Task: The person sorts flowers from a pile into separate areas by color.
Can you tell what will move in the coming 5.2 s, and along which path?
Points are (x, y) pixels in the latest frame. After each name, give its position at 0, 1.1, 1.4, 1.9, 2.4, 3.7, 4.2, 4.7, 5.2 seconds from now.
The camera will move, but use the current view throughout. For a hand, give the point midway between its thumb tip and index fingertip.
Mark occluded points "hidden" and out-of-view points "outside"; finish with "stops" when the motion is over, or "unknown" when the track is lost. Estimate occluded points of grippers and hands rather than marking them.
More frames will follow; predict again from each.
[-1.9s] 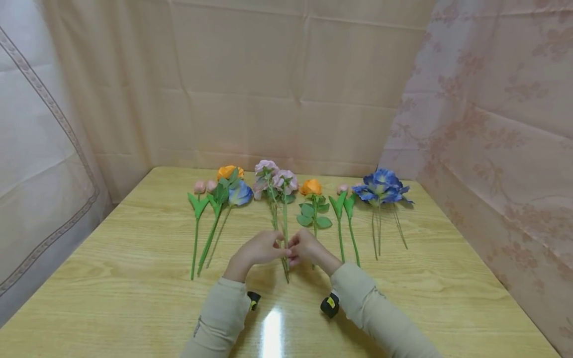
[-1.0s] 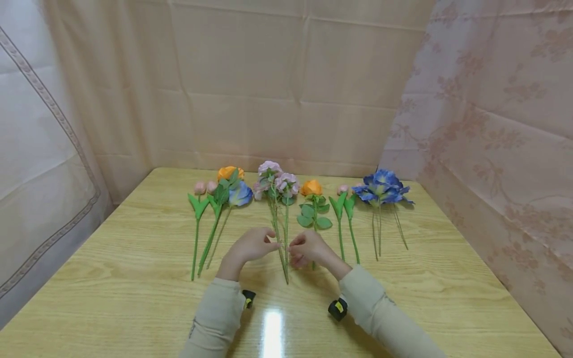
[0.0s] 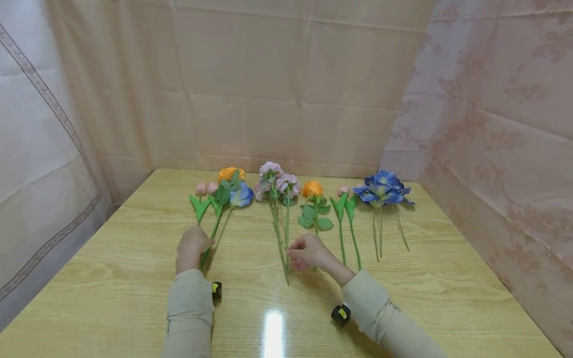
orange rose: (225, 196) (219, 193) (219, 192) (219, 192) (211, 166) (287, 166) (305, 169) (317, 194) (313, 203)
left hand: (211, 245) (204, 246) (202, 246) (201, 247) (213, 233) (287, 243) (295, 242) (296, 247) (297, 250)
right hand: (288, 254) (286, 255) (286, 256) (286, 258) (286, 258) (285, 248) (299, 248) (315, 254) (318, 257)

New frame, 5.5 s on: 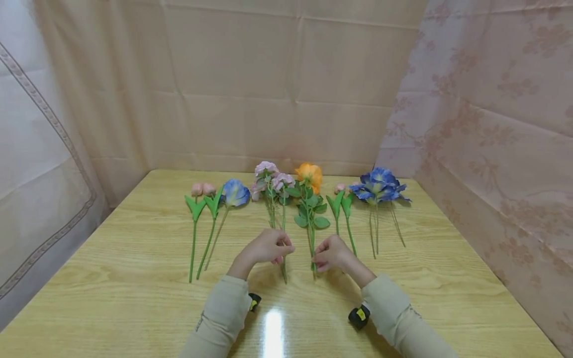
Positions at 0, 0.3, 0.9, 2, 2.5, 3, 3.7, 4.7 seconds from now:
pink tulip: (194, 223) (194, 223) (194, 223) (194, 223) (193, 222) (193, 222) (218, 194) (283, 201)
left hand: (293, 250) (293, 251) (279, 238) (195, 248) (192, 249) (191, 249) (221, 229) (285, 244)
right hand: (314, 258) (314, 259) (308, 259) (304, 258) (304, 259) (305, 258) (303, 258) (290, 255)

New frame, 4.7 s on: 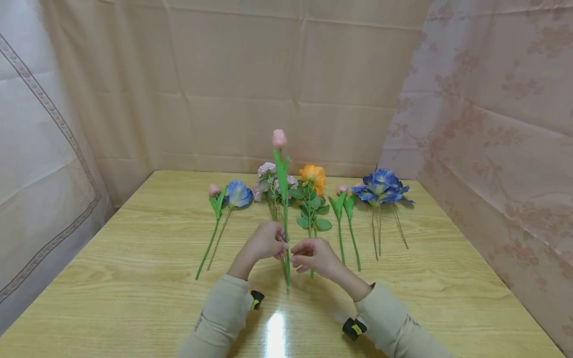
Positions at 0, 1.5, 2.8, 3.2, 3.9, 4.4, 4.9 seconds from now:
pink tulip: (285, 202) (313, 206) (338, 223) stops
left hand: (287, 245) (300, 247) (298, 246) (285, 236) (215, 244) (216, 250) (217, 245)
right hand: (292, 256) (314, 250) (342, 248) (336, 245) (322, 248) stops

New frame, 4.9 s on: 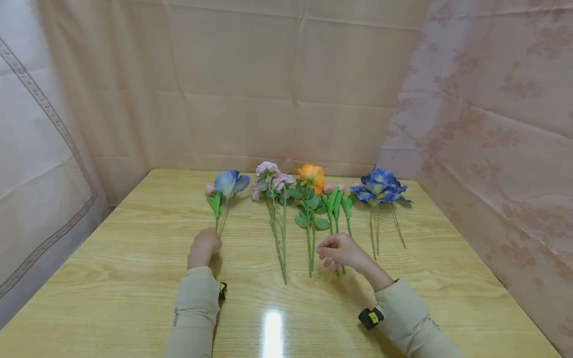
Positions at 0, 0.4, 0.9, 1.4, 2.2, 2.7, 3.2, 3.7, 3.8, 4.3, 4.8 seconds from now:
blue flower: (227, 198) (225, 185) (238, 167) (290, 172) (312, 168) (380, 157) (389, 179) (390, 191) stops
left hand: (215, 244) (215, 238) (244, 229) (289, 240) (306, 246) (305, 247) (305, 248) (305, 250) stops
right hand: (318, 250) (317, 250) (313, 250) (299, 250) (312, 244) (374, 223) (389, 238) (394, 244) (394, 245) (393, 248) (391, 240)

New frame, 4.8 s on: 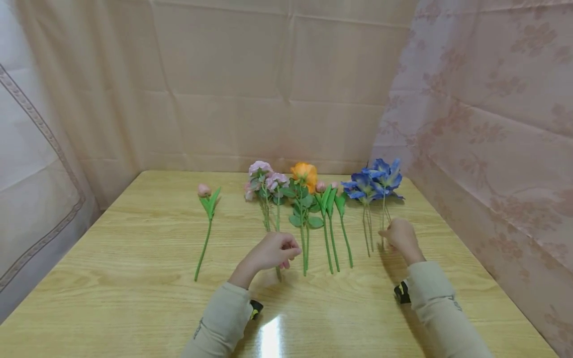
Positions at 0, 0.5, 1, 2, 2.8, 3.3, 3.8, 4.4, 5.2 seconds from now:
pink tulip: (210, 224) (210, 224) (210, 224) (213, 222) (216, 220) (243, 206) (271, 206) (287, 211) (328, 213)
left hand: (300, 253) (283, 239) (230, 232) (210, 241) (214, 237) (244, 230) (278, 238) (296, 243) (301, 245)
right hand: (385, 236) (361, 228) (346, 235) (340, 242) (338, 245) (329, 245) (309, 252) (299, 258) (332, 248)

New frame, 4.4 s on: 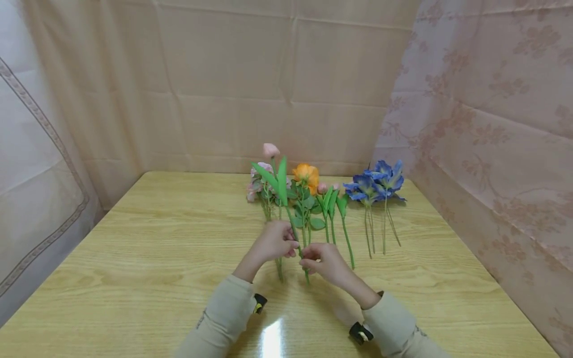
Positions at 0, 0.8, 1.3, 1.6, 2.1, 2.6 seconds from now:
pink tulip: (288, 212) (330, 215) (334, 221) stops
left hand: (297, 244) (302, 246) (302, 249) (301, 249) (277, 233) unknown
right hand: (301, 259) (333, 249) (342, 249) (341, 252) (334, 235) unknown

